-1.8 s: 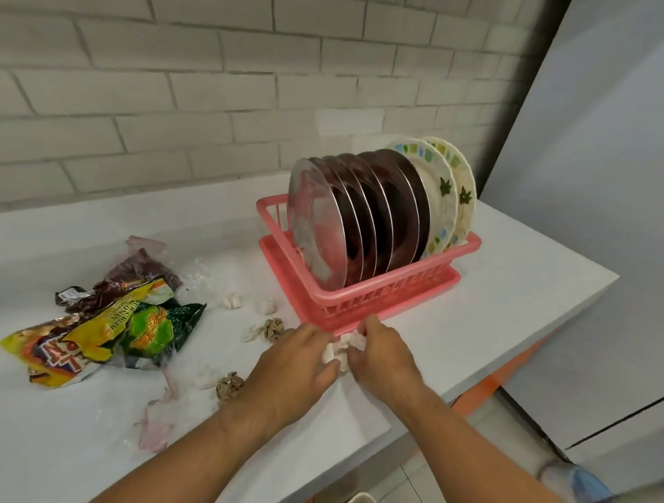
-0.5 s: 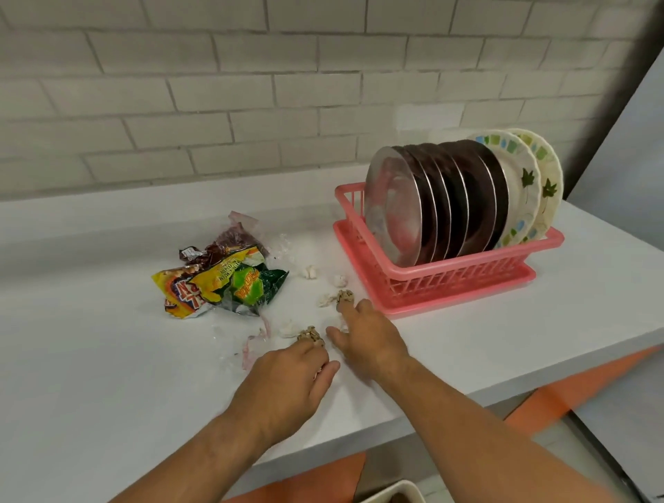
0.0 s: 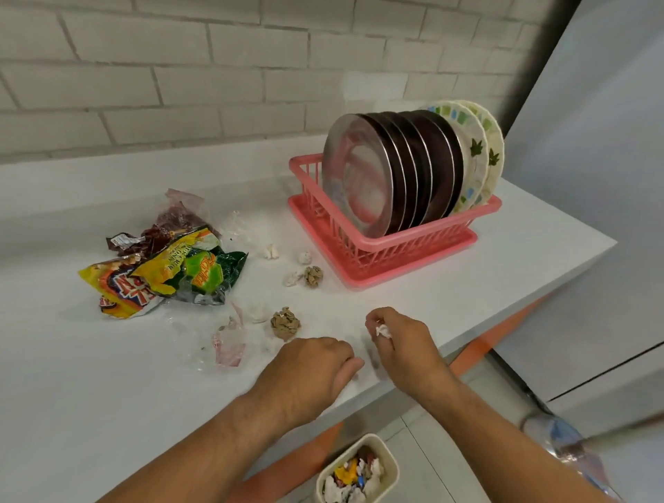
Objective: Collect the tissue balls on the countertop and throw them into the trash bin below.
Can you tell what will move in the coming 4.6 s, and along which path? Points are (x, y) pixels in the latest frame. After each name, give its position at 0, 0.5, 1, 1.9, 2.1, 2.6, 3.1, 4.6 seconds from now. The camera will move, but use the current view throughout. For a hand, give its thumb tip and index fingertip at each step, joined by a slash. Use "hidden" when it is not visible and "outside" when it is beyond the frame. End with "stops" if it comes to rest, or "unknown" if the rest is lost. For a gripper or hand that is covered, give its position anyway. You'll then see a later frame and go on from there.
white tissue ball: (383, 331) (391, 416) (396, 466) (370, 475) hidden hidden hidden hidden
left hand: (361, 354)/(349, 363) (433, 416)/(415, 440) (383, 472)/(372, 480) (369, 484)/(360, 471) (398, 471)/(387, 461) (540, 424)/(502, 397) (433, 359)/(414, 339) (280, 278)/(282, 274)
right hand: (373, 326)/(364, 321) (449, 400)/(472, 435) (395, 467)/(397, 467) (379, 468)/(376, 460) (396, 455)/(392, 442) (525, 395)/(509, 376) (448, 346)/(442, 342) (337, 301)/(332, 301)

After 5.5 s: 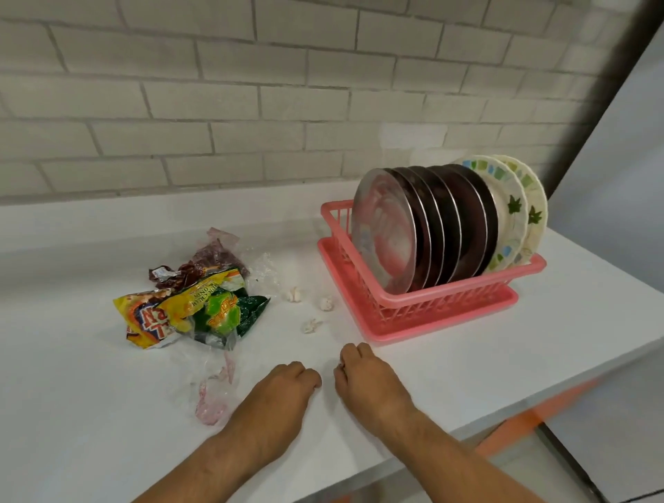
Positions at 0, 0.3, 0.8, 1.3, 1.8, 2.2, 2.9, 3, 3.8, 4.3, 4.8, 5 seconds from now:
small brown paper ball: (364, 370) (377, 388) (473, 481) outside outside outside hidden hidden hidden hidden hidden hidden
left hand: (299, 389)/(324, 375) (327, 373)/(327, 375) (423, 443)/(415, 455) outside outside outside outside outside outside/(503, 470) (314, 359)/(312, 343) (293, 295)/(298, 284) (303, 292)/(307, 282)
right hand: (345, 365)/(347, 359) (360, 382)/(365, 381) (457, 493)/(451, 487) outside outside outside outside outside outside/(507, 461) (333, 366)/(329, 342) (315, 337)/(310, 339) (332, 333)/(323, 328)

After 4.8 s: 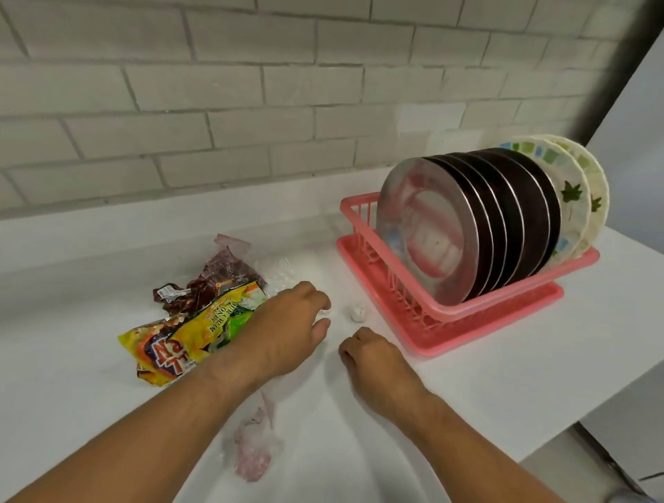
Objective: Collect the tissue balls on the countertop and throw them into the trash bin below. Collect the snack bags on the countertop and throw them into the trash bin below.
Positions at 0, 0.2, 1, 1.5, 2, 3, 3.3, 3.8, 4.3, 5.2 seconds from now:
white tissue ball: (358, 313) (358, 313) (430, 353) (504, 395) outside outside hidden hidden hidden hidden
left hand: (331, 314)/(332, 299) (334, 304)/(334, 291) (339, 293)/(319, 319) (455, 349)/(417, 382) outside outside outside outside outside (360, 472)/(351, 415)
right hand: (353, 356)/(345, 357) (375, 353)/(362, 346) (351, 351)/(355, 346) (467, 381)/(486, 401) outside outside outside outside outside (396, 477)/(391, 437)

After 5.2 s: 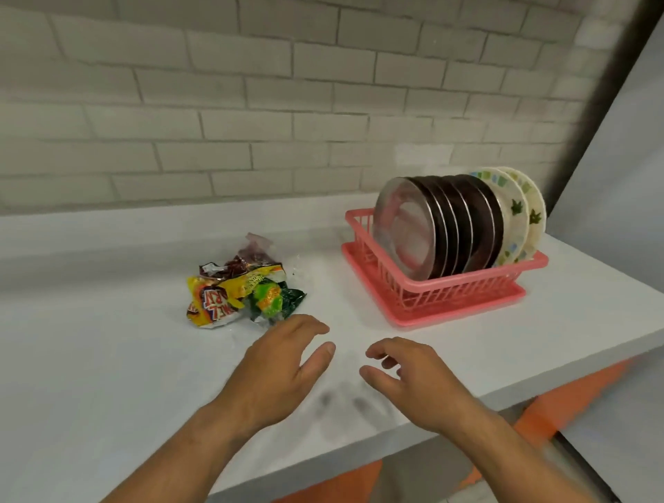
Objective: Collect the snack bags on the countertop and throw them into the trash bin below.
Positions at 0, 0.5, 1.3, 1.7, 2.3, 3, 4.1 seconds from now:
green and yellow snack bag: (265, 291) (265, 291) (288, 298) (285, 308) (281, 325) (283, 279) (315, 365)
left hand: (334, 341)/(334, 323) (214, 306)/(224, 296) (276, 300)/(277, 286) (313, 328)/(305, 310) (317, 327)/(303, 321) (274, 283)/(285, 272) (334, 319)/(344, 320)
right hand: (361, 367)/(362, 352) (217, 363)/(227, 310) (272, 374)/(281, 375) (305, 377)/(311, 381) (327, 347)/(337, 331) (325, 299)/(354, 321) (372, 326)/(397, 359)

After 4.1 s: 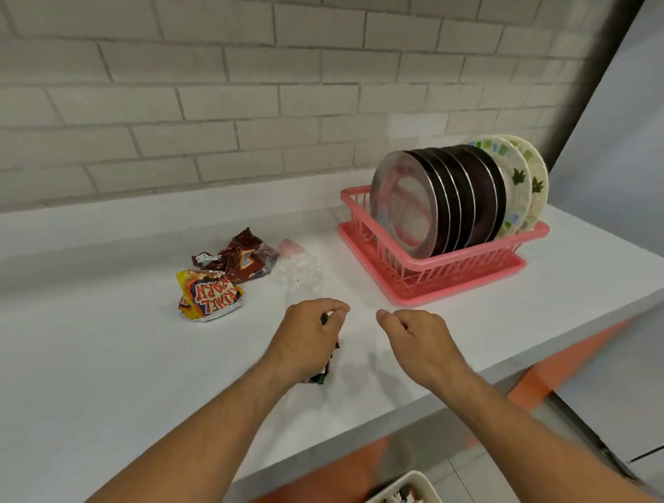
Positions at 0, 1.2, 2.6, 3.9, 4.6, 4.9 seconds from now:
green and yellow snack bag: (325, 353) outside outside outside stops
left hand: (343, 306)/(352, 306) outside/(459, 500) outside (604, 457)/(554, 417) (580, 416)/(522, 366) (408, 343)/(394, 322)
right hand: (382, 310)/(410, 342) (522, 486)/outside outside/(417, 502) (586, 439)/(559, 404) (586, 387)/(564, 359) (427, 352)/(419, 335)

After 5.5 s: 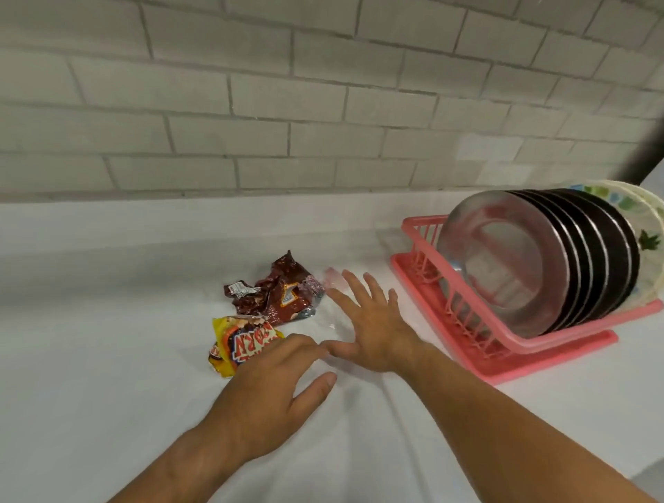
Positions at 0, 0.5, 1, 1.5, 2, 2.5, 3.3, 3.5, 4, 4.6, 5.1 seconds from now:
clear crumpled plastic wrapper: (336, 296) (351, 327) (368, 361) (371, 320) (374, 316) (445, 373) outside outside outside outside outside
clear pink-edged plastic wrapper: hidden hidden hidden hidden hidden (335, 294) outside outside outside outside outside
left hand: (335, 375)/(335, 351) (279, 338)/(273, 326) (302, 336)/(294, 328) (275, 269)/(251, 246) (226, 201)/(237, 184) (317, 298)/(319, 307) outside outside outside outside outside
right hand: (322, 344)/(329, 286) (335, 339)/(342, 338) (348, 315)/(352, 311) (361, 323)/(354, 311) (340, 304)/(366, 325) (407, 316)/(399, 336) outside outside outside outside outside

